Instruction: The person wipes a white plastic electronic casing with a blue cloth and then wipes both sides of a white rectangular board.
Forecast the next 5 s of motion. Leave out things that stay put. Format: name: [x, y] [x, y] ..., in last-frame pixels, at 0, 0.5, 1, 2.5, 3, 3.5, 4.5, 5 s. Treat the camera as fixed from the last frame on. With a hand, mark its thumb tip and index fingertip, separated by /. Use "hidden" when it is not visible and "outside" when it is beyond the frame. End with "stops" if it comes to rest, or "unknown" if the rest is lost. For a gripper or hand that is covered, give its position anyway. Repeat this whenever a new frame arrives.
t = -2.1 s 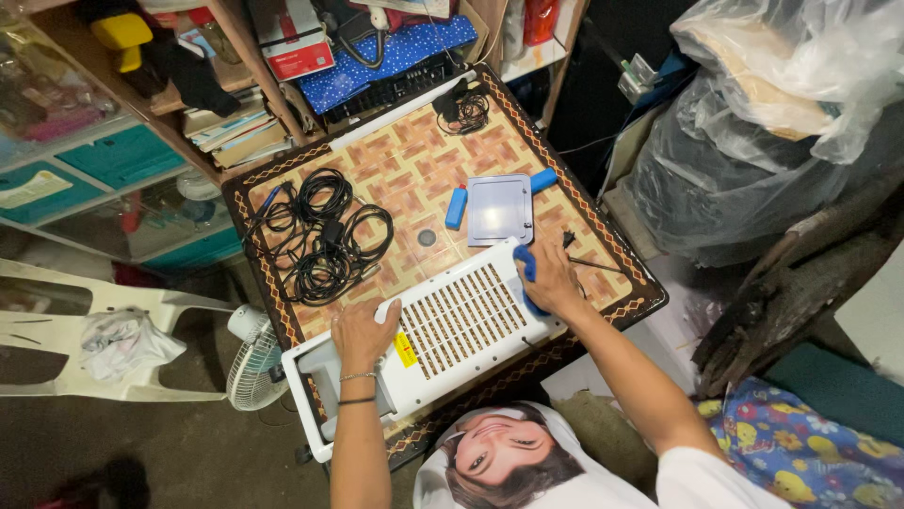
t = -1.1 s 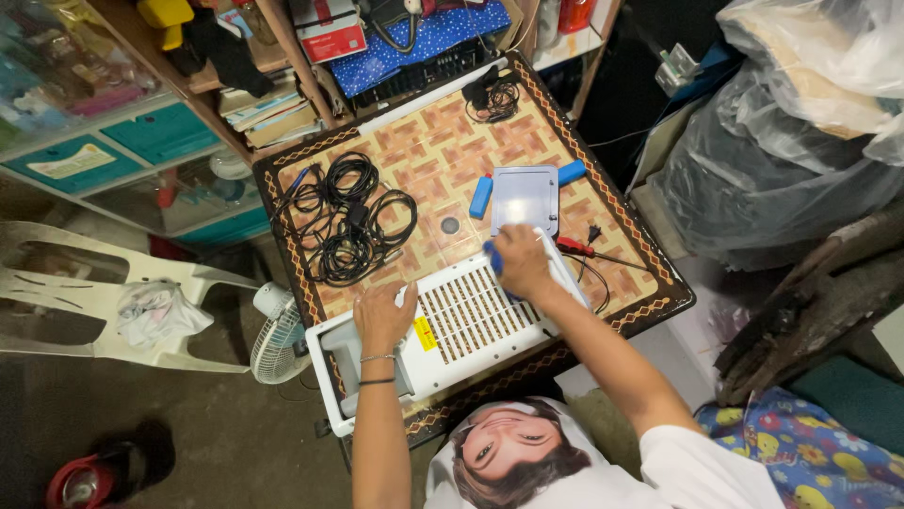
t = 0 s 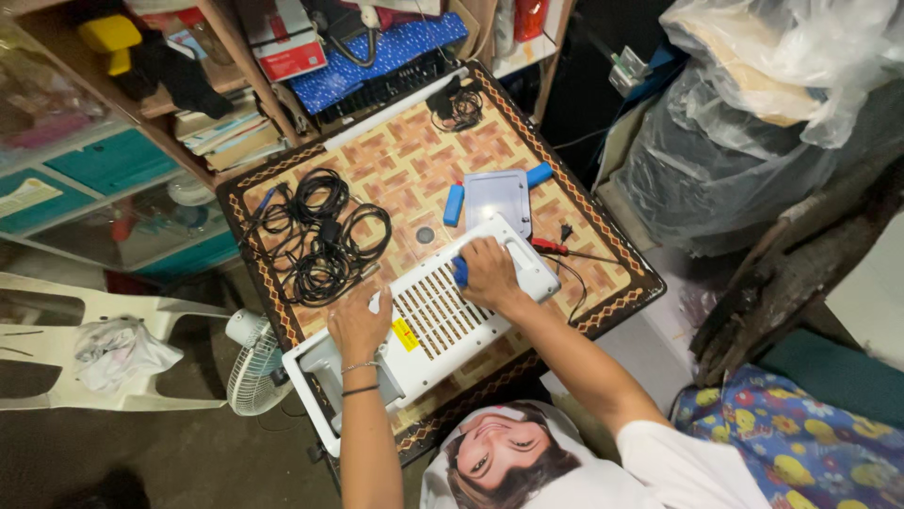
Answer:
blue cloth: [460, 270] [443, 268] [467, 320] [434, 318] [400, 283] [445, 353] [398, 324] [423, 366]
right hand: [458, 271]/[465, 258] [446, 272]/[446, 255] [467, 318]/[470, 308] [442, 325]/[437, 305] [407, 286]/[408, 273] [441, 351]/[445, 341] [398, 320]/[399, 308] [427, 358]/[427, 349]

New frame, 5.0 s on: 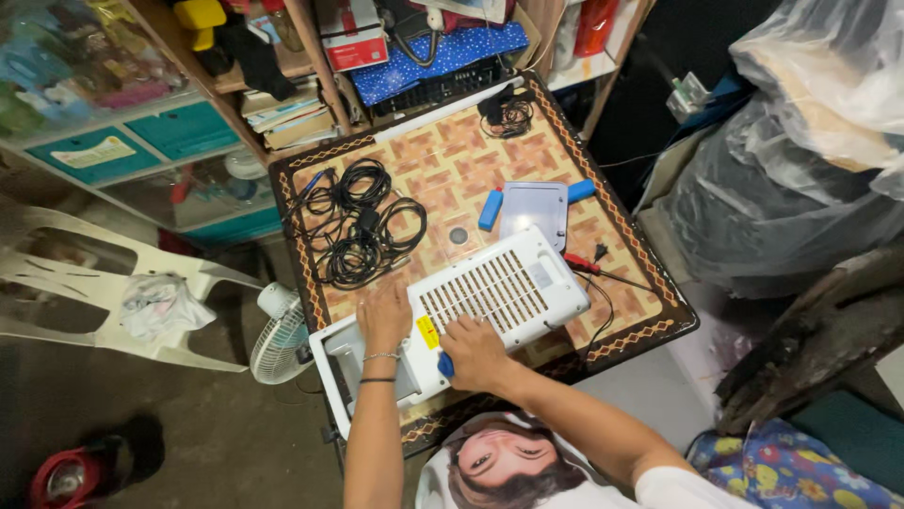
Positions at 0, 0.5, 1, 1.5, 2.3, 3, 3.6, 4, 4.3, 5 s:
blue cloth: [445, 365] [404, 291] [428, 353] [426, 337] [423, 324] [408, 288] [430, 296] [447, 334] [441, 329] [462, 365]
left hand: [401, 284]/[400, 280] [395, 283]/[397, 278] [398, 285]/[392, 275] [400, 285]/[398, 297] [400, 292]/[400, 304] [405, 300]/[400, 303] stops
right hand: [450, 358]/[451, 349] [405, 293]/[406, 277] [433, 353]/[434, 341] [431, 334]/[432, 324] [424, 320]/[427, 310] [404, 294]/[413, 272] [431, 294]/[430, 275] [448, 330]/[451, 319] [441, 334]/[447, 322] [468, 370]/[467, 351]

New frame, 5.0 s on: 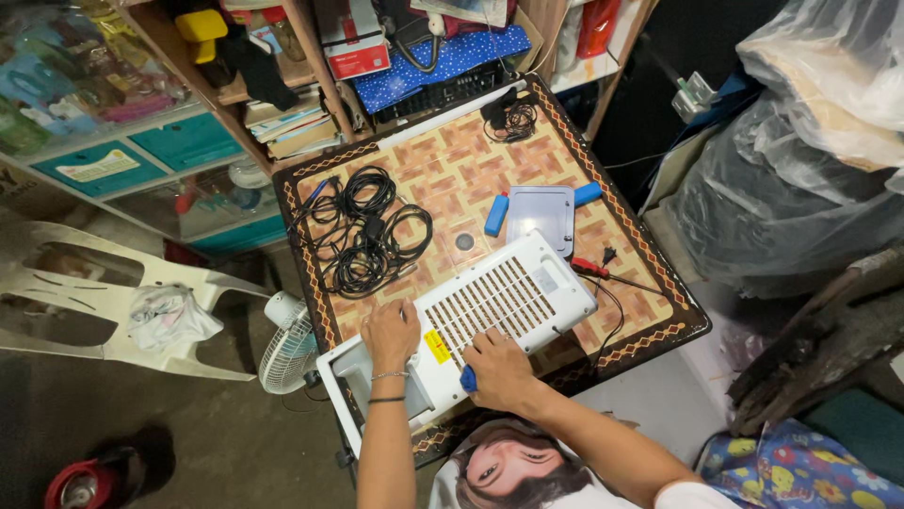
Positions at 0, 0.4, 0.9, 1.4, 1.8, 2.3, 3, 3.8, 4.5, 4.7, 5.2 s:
blue cloth: [468, 378] [422, 305] [439, 310] [447, 274] [486, 335] [478, 272] [496, 311] [518, 311] [529, 342] [505, 298] [514, 331]
left hand: [408, 301]/[405, 306] [407, 299]/[404, 304] [449, 317]/[429, 288] [459, 279]/[434, 262] [497, 351]/[480, 335] [480, 289]/[463, 269] [491, 323]/[492, 298] [521, 320]/[505, 299] [532, 359]/[524, 342] [500, 308]/[494, 295] [516, 342]/[505, 324]
right hand: [474, 382]/[473, 363] [417, 305]/[421, 279] [424, 268]/[423, 262] [487, 271]/[483, 250] [492, 266]/[486, 250] [496, 270]/[490, 251] [499, 274]/[491, 256] [511, 274]/[491, 248] [506, 263]/[492, 247] [506, 265]/[493, 251] [512, 270]/[495, 255]

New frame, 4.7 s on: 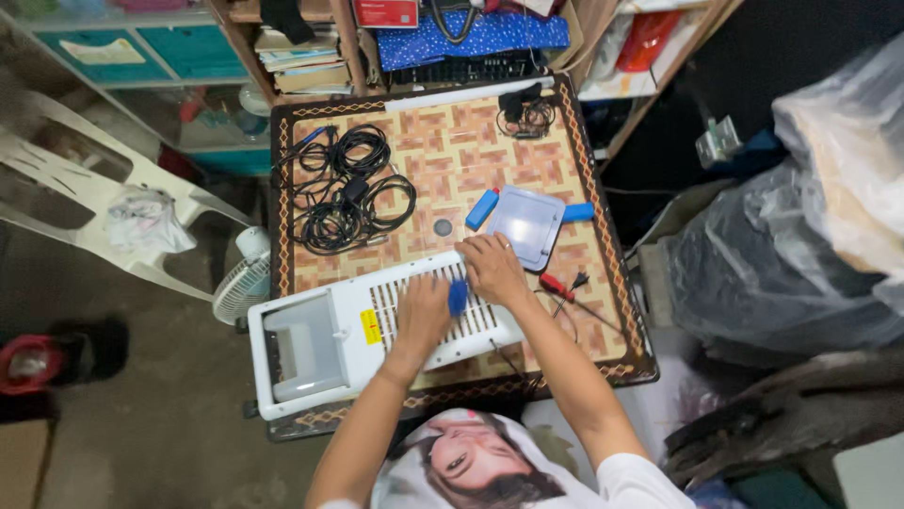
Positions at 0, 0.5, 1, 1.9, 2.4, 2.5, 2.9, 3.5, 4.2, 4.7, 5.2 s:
blue cloth: [458, 296] [456, 331] [453, 271] [466, 343] [450, 275] [457, 301] [471, 284] [488, 321] [491, 319] [480, 293] [475, 294]
left hand: [451, 304]/[447, 290] [456, 342]/[448, 322] [454, 283]/[444, 266] [464, 362]/[458, 337] [447, 288]/[441, 268] [456, 313]/[448, 294] [468, 280]/[460, 278] [482, 321]/[479, 311] [484, 333]/[480, 309] [475, 304]/[469, 283] [465, 295]/[465, 283]
right hand: [469, 263]/[460, 246] [474, 269]/[461, 250] [470, 269]/[460, 249] [477, 264]/[463, 240] [472, 268]/[459, 250] [474, 259]/[463, 248] [486, 252]/[483, 241] stops

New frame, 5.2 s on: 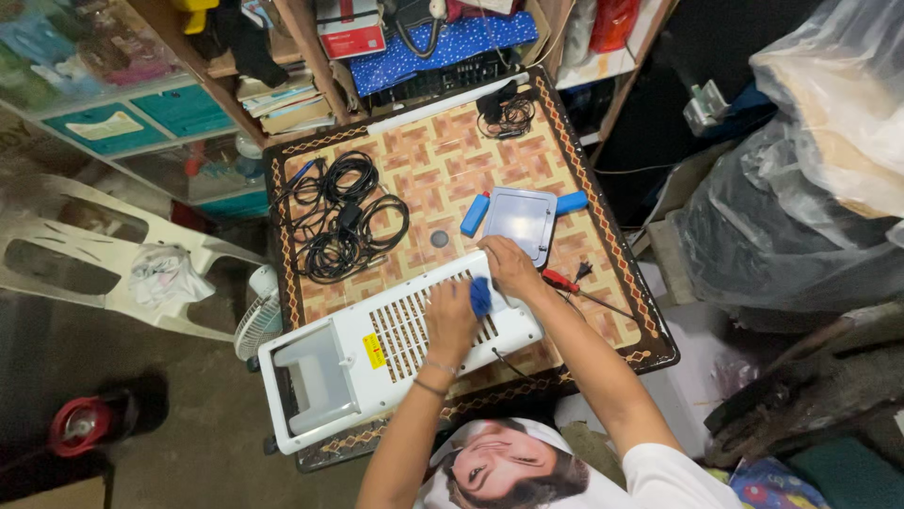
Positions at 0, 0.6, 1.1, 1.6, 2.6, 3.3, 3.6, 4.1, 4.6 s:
blue cloth: [480, 296] [486, 314] [448, 316] [432, 292] [426, 290] [421, 321] [406, 292] [434, 365] [403, 294]
left hand: [471, 298]/[469, 286] [484, 326]/[472, 303] [456, 331]/[443, 296] [405, 307]/[395, 286] [405, 305]/[396, 287] [401, 304]/[393, 285] [397, 304]/[394, 285] [398, 300]/[396, 286] [395, 308]/[397, 288]
right hand: [489, 251]/[482, 246] [488, 254]/[482, 247] [445, 335]/[459, 292] [423, 310]/[431, 274] [429, 304]/[429, 281] [425, 330]/[425, 312] [409, 302]/[411, 283] [439, 380]/[439, 356] [405, 303]/[407, 285]

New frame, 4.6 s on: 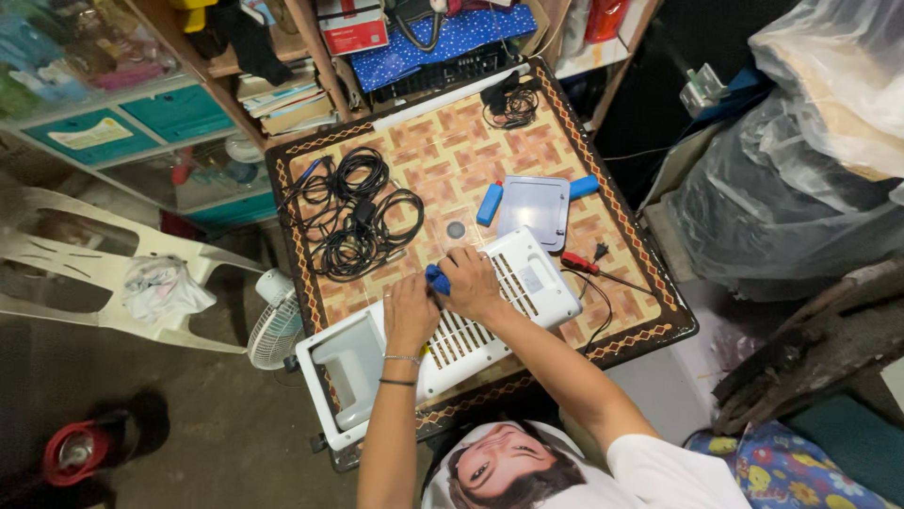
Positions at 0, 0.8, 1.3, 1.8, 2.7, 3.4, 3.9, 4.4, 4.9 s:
blue cloth: [438, 279] [441, 297] [465, 340] [439, 302] [445, 321] [428, 311] [461, 360] [424, 316] [445, 355]
left hand: [428, 294]/[427, 275] [424, 290]/[425, 272] [416, 288]/[411, 278] [417, 290]/[413, 285] [413, 291]/[408, 289] [412, 288]/[408, 294] stops
right hand: [440, 288]/[443, 269] [447, 306]/[447, 287] [470, 357]/[468, 334] [445, 308]/[444, 291] [455, 330]/[452, 312] [438, 314]/[436, 303] [464, 370]/[465, 352] [432, 327]/[427, 306] [448, 359]/[450, 345]

